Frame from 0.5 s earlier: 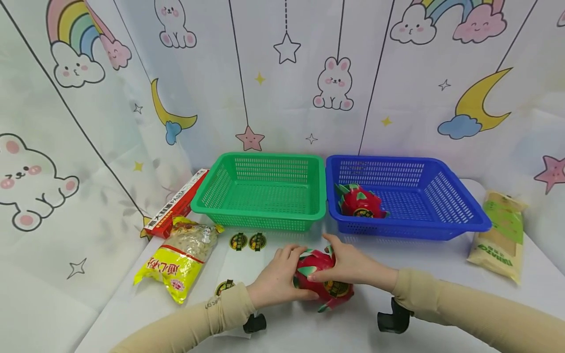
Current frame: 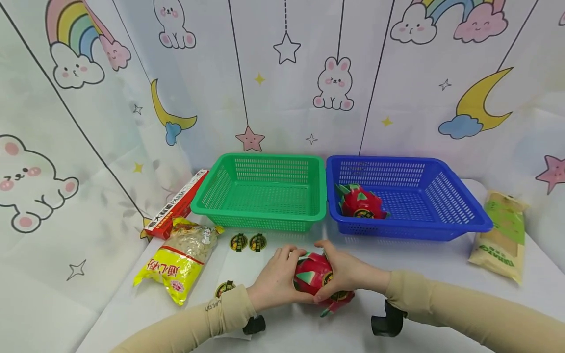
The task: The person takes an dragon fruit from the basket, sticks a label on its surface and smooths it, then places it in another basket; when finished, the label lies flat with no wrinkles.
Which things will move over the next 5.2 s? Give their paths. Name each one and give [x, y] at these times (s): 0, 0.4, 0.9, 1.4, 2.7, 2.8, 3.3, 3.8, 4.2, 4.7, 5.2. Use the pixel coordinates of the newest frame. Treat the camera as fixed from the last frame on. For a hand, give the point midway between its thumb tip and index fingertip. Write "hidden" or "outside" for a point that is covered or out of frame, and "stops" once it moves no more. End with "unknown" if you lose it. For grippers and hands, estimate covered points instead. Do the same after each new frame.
red dragon fruit with green tips and a label: [321, 277] [317, 274] [334, 257] [363, 220] [387, 196] [387, 194] [390, 183] [396, 178] [403, 181] [404, 189] [402, 193]
left hand: [313, 277] [307, 272] [292, 252] [313, 252] [360, 221] stops
right hand: [316, 271] [319, 279] [338, 263] [369, 224] [389, 196] [389, 195] [391, 183] [400, 175] [405, 175] [402, 183] [399, 186]

